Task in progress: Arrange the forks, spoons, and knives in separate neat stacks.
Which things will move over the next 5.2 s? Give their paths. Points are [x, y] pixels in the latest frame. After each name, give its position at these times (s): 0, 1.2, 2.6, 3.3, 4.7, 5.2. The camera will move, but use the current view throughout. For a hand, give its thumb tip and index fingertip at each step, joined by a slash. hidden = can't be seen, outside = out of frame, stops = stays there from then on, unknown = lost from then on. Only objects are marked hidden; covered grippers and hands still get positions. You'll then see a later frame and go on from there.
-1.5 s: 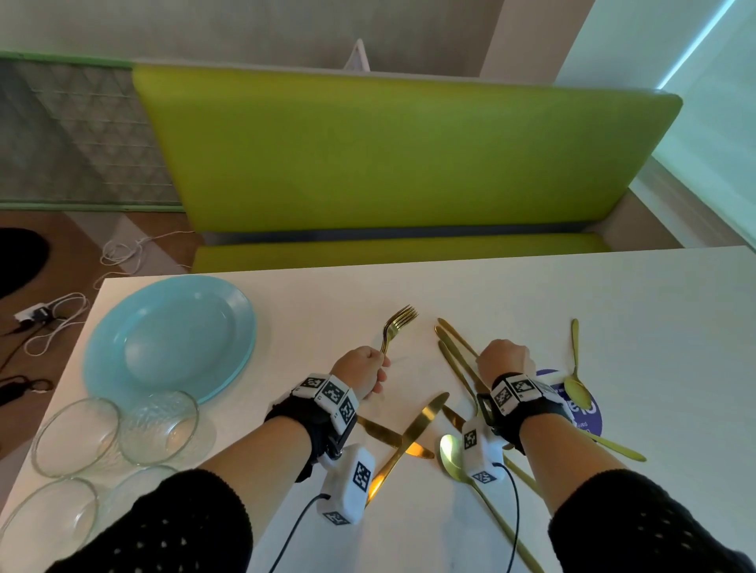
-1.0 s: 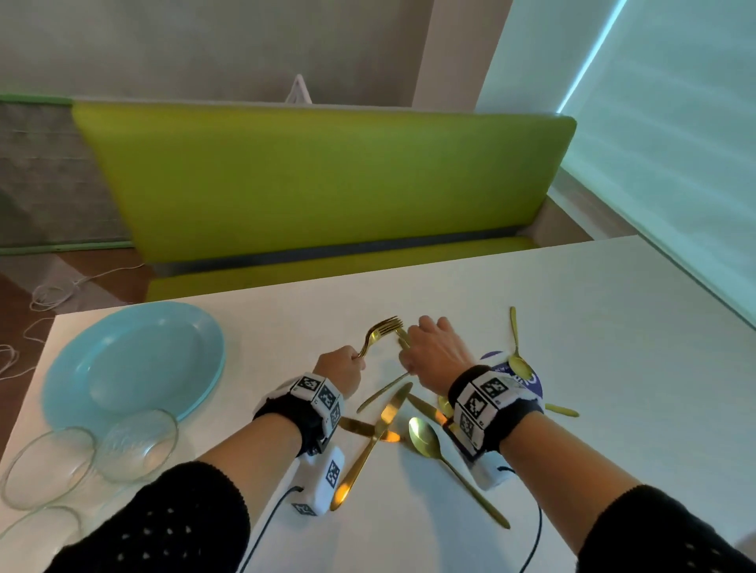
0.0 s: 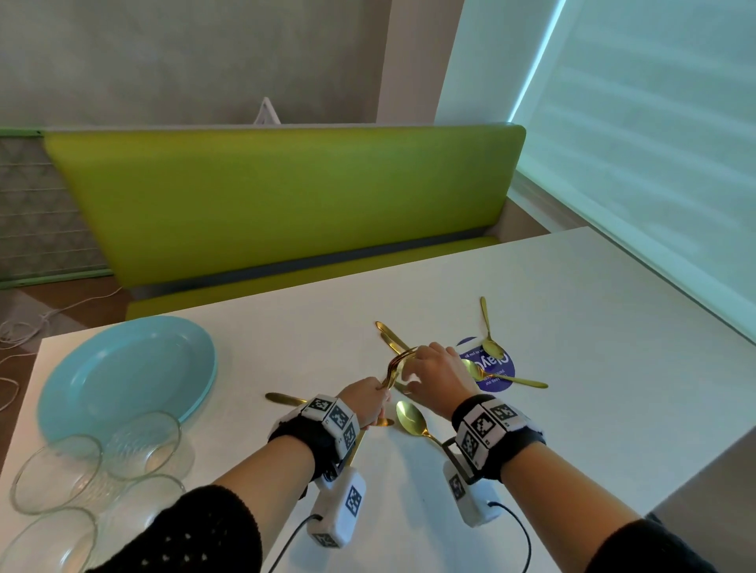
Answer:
bunch of gold forks: [390, 376] [371, 386] [364, 369] [321, 353] [340, 380] [357, 449]
gold spoon: [435, 441] [434, 441] [368, 376] hidden hidden hidden
gold spoon: [399, 352] [399, 352] [399, 352] [404, 355] [357, 418] [361, 447]
left hand: [384, 391]/[389, 403] [370, 397]/[376, 408] [374, 371]/[378, 380] [328, 357]/[331, 364] [340, 394]/[343, 404] [358, 446]/[376, 443]
right hand: [400, 381]/[399, 374] [444, 438]/[442, 435] [370, 381]/[371, 384] [411, 362]/[418, 365] [382, 416]/[383, 414] [390, 467]/[388, 455]

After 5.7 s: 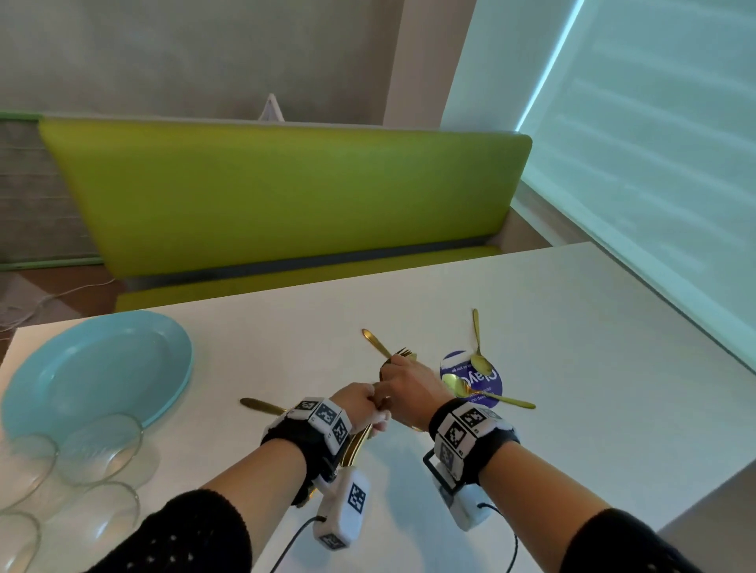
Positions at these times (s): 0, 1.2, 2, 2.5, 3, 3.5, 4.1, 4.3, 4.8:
bunch of gold forks: [364, 430] [394, 362] [401, 361] [379, 351] [355, 353] [355, 356] [315, 395] [269, 462] outside
gold spoon: [487, 395] [439, 357] [406, 360] hidden hidden hidden hidden hidden hidden
gold spoon: [478, 344] [478, 344] [478, 344] [478, 344] [478, 333] [451, 329] [357, 397] [302, 471] outside
left hand: [381, 416]/[388, 418] [404, 363]/[407, 367] [411, 368]/[413, 360] [384, 356]/[387, 350] [361, 357]/[358, 350] [360, 361]/[361, 353] [314, 405]/[323, 392] [276, 469]/[287, 464] outside
right hand: [388, 427]/[387, 420] [433, 358]/[441, 365] [410, 359]/[410, 364] [430, 336]/[429, 347] [477, 338]/[482, 344] [456, 331]/[459, 336] [353, 404]/[353, 405] [315, 486]/[306, 484] outside

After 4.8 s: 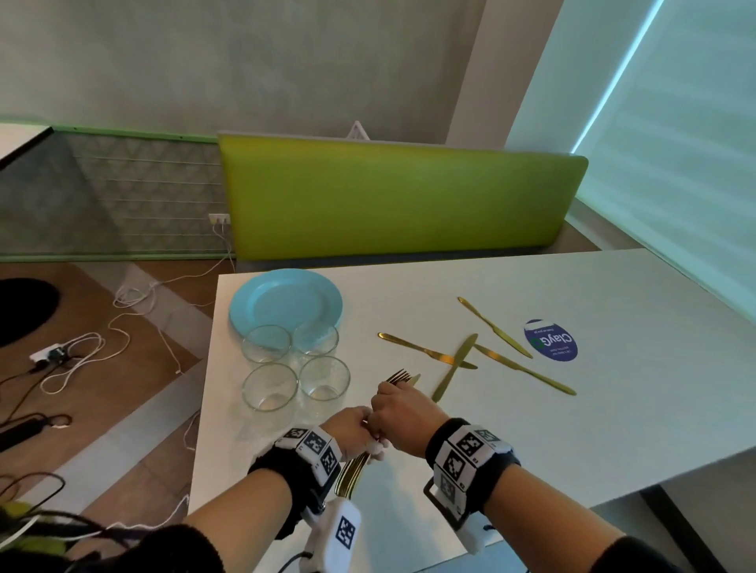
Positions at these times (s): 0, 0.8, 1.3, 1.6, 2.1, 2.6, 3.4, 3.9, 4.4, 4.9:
bunch of gold forks: [369, 435] [303, 471] [290, 486] [288, 481] [295, 471] hidden hidden hidden hidden hidden
gold knife: [455, 366] [455, 366] [455, 366] [455, 366] [455, 366] [455, 366] [458, 360] [458, 365] [451, 332] [451, 329]
left hand: [372, 453]/[381, 437] [287, 484]/[301, 464] [266, 495]/[285, 486] [274, 497]/[280, 477] [290, 489]/[274, 472] [369, 438]/[360, 432] [457, 372]/[441, 360] [449, 373]/[439, 367] [445, 336]/[443, 345] [451, 332]/[454, 339]
right hand: [393, 465]/[392, 452] [359, 455]/[355, 453] [370, 449]/[366, 446] [383, 444]/[379, 443] [397, 433]/[393, 433] [431, 413]/[427, 413] [539, 361]/[531, 360] [524, 359]/[522, 359] [533, 364]/[531, 362] [534, 364]/[533, 368]

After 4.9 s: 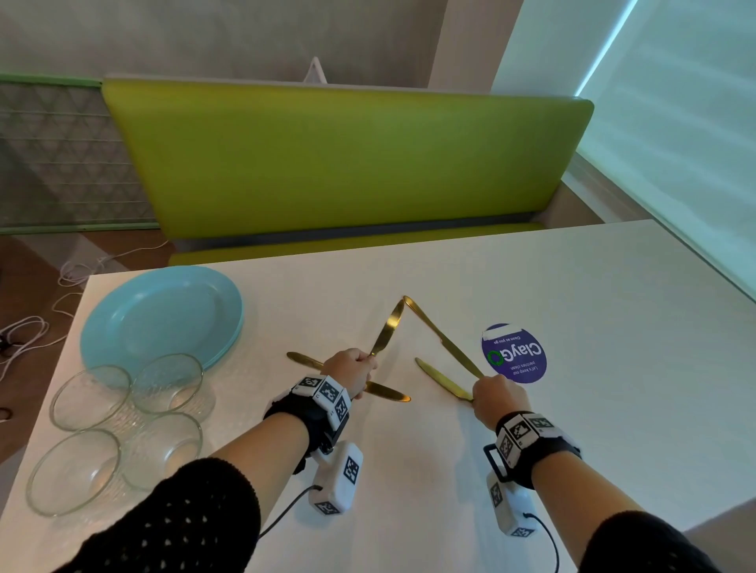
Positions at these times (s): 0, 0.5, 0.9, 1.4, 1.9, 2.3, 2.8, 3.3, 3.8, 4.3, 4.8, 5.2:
gold knife: [374, 351] [362, 343] [370, 340] [364, 332] [351, 323] [339, 320] [338, 322] [325, 319] [340, 337] [324, 352] [289, 347] [267, 356]
gold knife: [474, 401] [431, 355] [381, 340] [367, 332] [352, 323] [340, 319] [339, 321] [326, 318] [341, 336] [325, 353] [287, 348] [267, 356]
gold knife: [444, 339] [444, 339] [444, 339] [444, 339] [444, 339] [430, 323] [429, 328] [434, 333] [371, 336] [337, 352] [298, 347] [275, 356]
left hand: [373, 357]/[378, 365] [366, 342]/[371, 349] [370, 338]/[381, 342] [360, 335]/[371, 337] [344, 327]/[359, 328] [333, 322]/[347, 326] [333, 325]/[345, 329] [324, 325]/[333, 321] [340, 346]/[355, 344] [324, 352]/[339, 364] [283, 353]/[300, 357] [267, 364]/[283, 363]
right hand: [484, 393]/[485, 395] [439, 356]/[435, 375] [383, 342]/[381, 350] [370, 336]/[369, 340] [396, 322]/[409, 333] [431, 326]/[433, 329] [434, 328]/[435, 331] [428, 332]/[424, 328] [377, 352]/[372, 359] [338, 392]/[337, 389] [357, 353]/[346, 341] [346, 367]/[349, 358]

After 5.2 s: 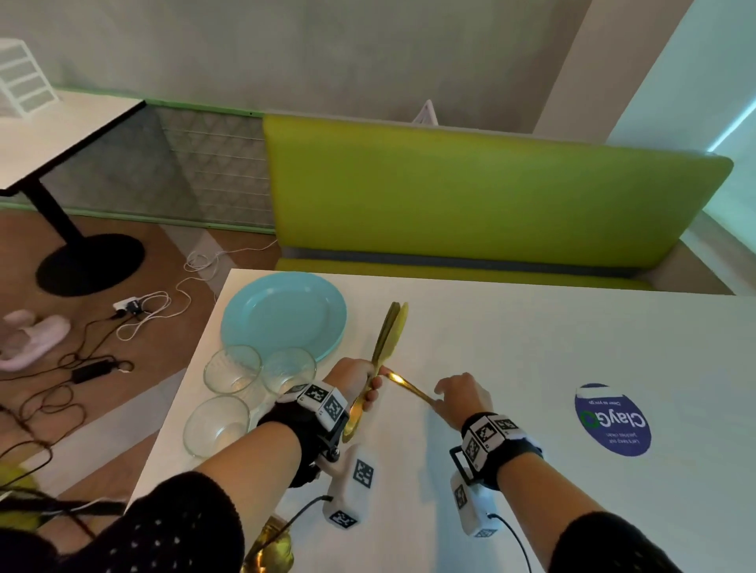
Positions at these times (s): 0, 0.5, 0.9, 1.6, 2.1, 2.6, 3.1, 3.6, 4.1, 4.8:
gold knife: [374, 366] [373, 363] [376, 370] [341, 510] outside outside outside outside outside outside
gold knife: [377, 366] [375, 363] [379, 370] [341, 513] outside outside outside outside outside outside
gold knife: [379, 367] [377, 363] [381, 371] [332, 531] outside outside outside outside outside outside
gold knife: [430, 401] [419, 390] [424, 397] [356, 528] outside outside outside outside outside outside
left hand: [370, 373]/[386, 375] [367, 360]/[382, 368] [372, 372]/[387, 374] [343, 536]/[349, 555] outside outside outside outside outside/[200, 569] [204, 434]/[225, 412]
right hand: [435, 392]/[436, 384] [428, 388]/[426, 391] [428, 392]/[426, 394] outside outside outside outside outside outside [336, 538]/[345, 512]

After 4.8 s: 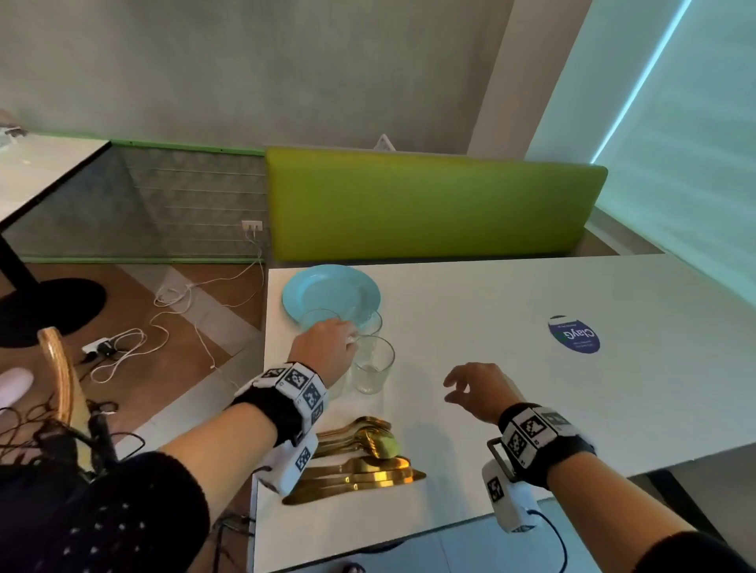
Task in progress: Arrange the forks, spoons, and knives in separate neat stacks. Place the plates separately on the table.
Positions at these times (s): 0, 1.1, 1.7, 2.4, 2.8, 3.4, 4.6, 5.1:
stack of light blue plates: [331, 299] [331, 304] [363, 232] [490, 362] [505, 374] [450, 301] [450, 307] [454, 311]
light blue plate: [331, 297] [331, 302] [362, 229] [500, 347] [574, 380] [588, 409] [528, 415] [525, 413]
left hand: [356, 334]/[358, 326] [291, 317]/[281, 304] [315, 235]/[306, 219] [439, 318]/[439, 340] [461, 324]/[457, 350] [408, 279]/[392, 294] [410, 278]/[399, 291] [415, 283]/[405, 295]
right hand: [445, 392]/[443, 382] [367, 303]/[375, 294] [406, 242]/[412, 228] [574, 371]/[571, 379] [662, 411]/[637, 415] [657, 442]/[638, 440] [544, 454]/[548, 458] [546, 448]/[557, 461]

